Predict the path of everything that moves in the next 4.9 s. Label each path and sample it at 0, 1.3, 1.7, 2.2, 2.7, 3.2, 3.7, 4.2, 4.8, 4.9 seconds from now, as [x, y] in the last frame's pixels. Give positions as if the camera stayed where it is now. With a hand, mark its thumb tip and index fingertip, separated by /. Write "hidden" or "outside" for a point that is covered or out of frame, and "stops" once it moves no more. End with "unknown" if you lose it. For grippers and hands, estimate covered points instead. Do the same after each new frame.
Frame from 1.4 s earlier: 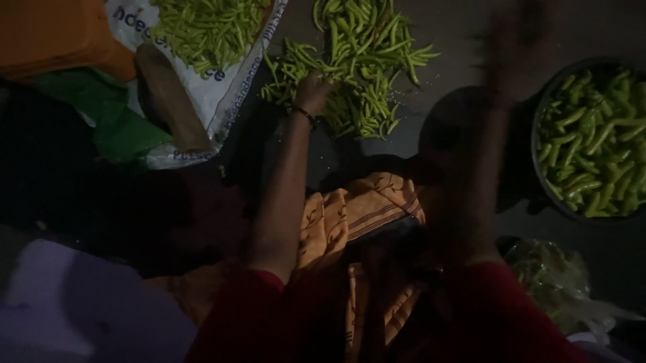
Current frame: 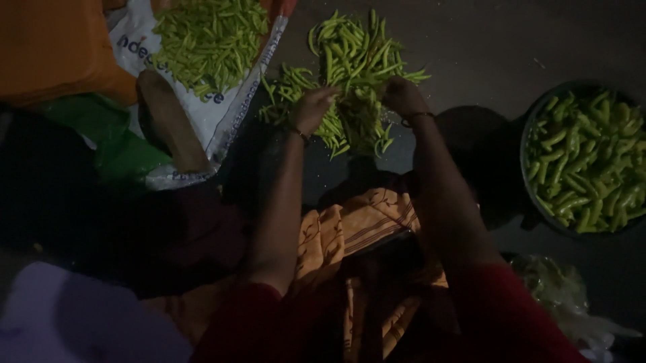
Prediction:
left hand: [341, 84]/[347, 72] [326, 92]/[321, 84] [330, 83]/[334, 86] [362, 99]/[364, 103] [352, 95]/[356, 99] [346, 78]/[359, 86] [330, 87]/[333, 88] [338, 87]/[344, 88] [351, 91]/[347, 105] [345, 92]/[338, 104]
right hand: [370, 90]/[374, 84] [364, 73]/[367, 62] [346, 86]/[353, 73] [369, 75]/[362, 77] [348, 92]/[355, 86] [353, 81]/[351, 87] [407, 64]/[422, 62] [407, 65]/[410, 56] [345, 98]/[354, 93] [341, 106]/[347, 101]

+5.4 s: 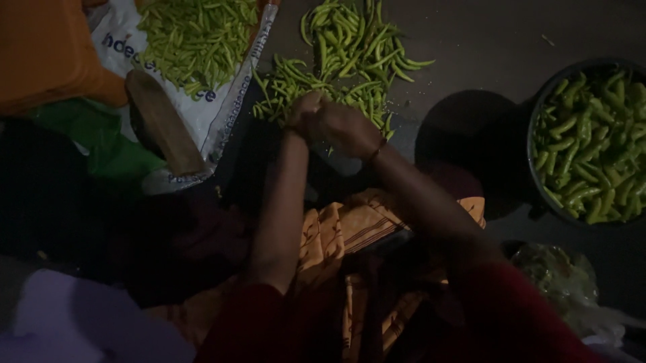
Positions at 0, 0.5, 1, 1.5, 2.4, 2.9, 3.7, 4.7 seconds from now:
left hand: [315, 74]/[326, 84] [339, 79]/[346, 85] [323, 76]/[328, 79] [365, 82]/[369, 87] [330, 85]/[339, 92] [317, 74]/[326, 80] [311, 59]/[321, 64] [353, 76]/[361, 81]
right hand: [323, 122]/[320, 113] [379, 51]/[380, 45] [372, 68]/[376, 56] [363, 79]/[365, 60] [408, 67]/[413, 51] [628, 106]/outside [567, 36]/[597, 6] [347, 117]/[346, 116]

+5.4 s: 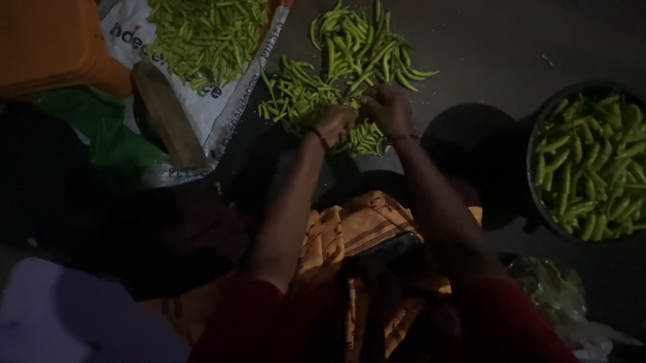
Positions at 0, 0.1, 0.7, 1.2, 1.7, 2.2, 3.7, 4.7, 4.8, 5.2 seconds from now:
loose pile of green chilies: [349, 78] [349, 78] [349, 78] [358, 81] [361, 93] [357, 103] [342, 93] stops
left hand: [364, 105]/[356, 118] [352, 97]/[348, 111] [347, 66]/[353, 68] [359, 15]/outside [373, 48]/[358, 18] [391, 38]/[387, 19] [347, 87]/[327, 92] [353, 92]/[337, 94] [345, 87]/[324, 86] [343, 89]/[328, 79]
right hand: [362, 96]/[364, 97] [355, 99]/[357, 95] [377, 81]/[377, 84] [423, 68]/[418, 76] [416, 70]/[412, 79] [452, 65]/[445, 73] [347, 111]/[343, 93] [370, 87]/[382, 81] [384, 81]/[386, 78] [340, 97]/[346, 95]

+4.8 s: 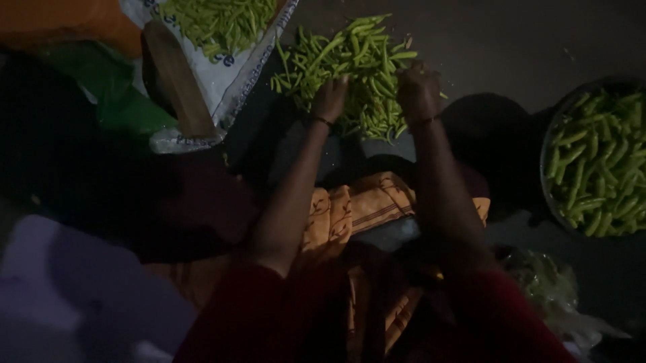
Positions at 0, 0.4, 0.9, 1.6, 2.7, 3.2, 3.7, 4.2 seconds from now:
left hand: [361, 67]/[339, 64] [359, 68]/[344, 57] [386, 73]/[378, 92] [380, 76]/[381, 72] [333, 66]/[332, 68] [351, 62]/[350, 60] [384, 75]/[378, 91] [351, 73]/[343, 51]
right hand: [401, 62]/[404, 60] [354, 76]/[361, 75] [391, 49]/[388, 59] [367, 98]/[365, 95] [407, 75]/[408, 73] [369, 51]/[377, 43] [392, 55]/[394, 51] [399, 66]/[406, 51]

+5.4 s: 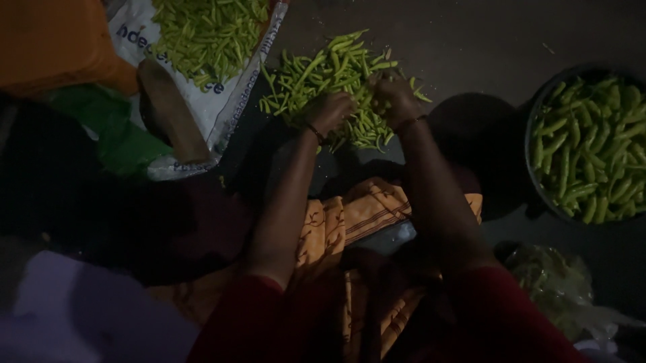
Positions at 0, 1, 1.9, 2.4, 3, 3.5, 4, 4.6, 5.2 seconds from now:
left hand: [365, 89]/[365, 102] [347, 73]/[352, 85] [315, 74]/[323, 81] [323, 66]/[332, 73] [318, 68]/[327, 71] [336, 78]/[338, 71] [365, 100]/[371, 107] [347, 70]/[350, 74] [325, 72]/[332, 82]
right hand: [368, 78]/[368, 75] [346, 101]/[344, 91] outside outside [377, 65]/[382, 59] [362, 84]/[367, 74] [378, 76]/[374, 73] [353, 106]/[351, 92] [345, 93]/[352, 83]

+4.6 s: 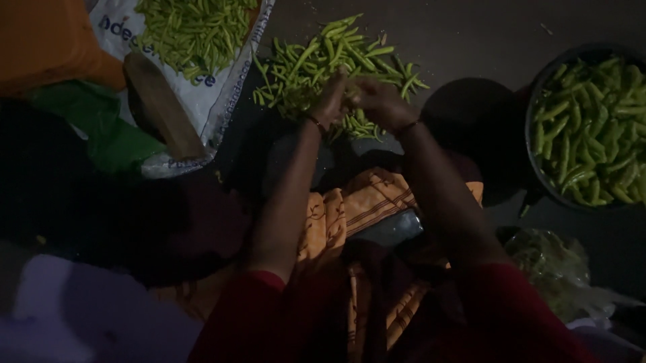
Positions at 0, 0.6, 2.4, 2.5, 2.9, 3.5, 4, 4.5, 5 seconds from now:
left hand: [343, 57]/[346, 60] [320, 59]/[327, 70] [338, 67]/[340, 64] [336, 64]/[337, 72] [338, 58]/[341, 63] [357, 87]/[359, 100] [336, 76]/[342, 91] [331, 66]/[335, 74] [353, 84]/[359, 96]
right hand: [351, 95]/[347, 80] [341, 81]/[348, 70] [378, 57]/[374, 61] [352, 79]/[353, 72] [347, 81]/[350, 71] [358, 54]/[363, 57] [346, 67]/[351, 63] [362, 98]/[376, 101] [351, 97]/[352, 88]

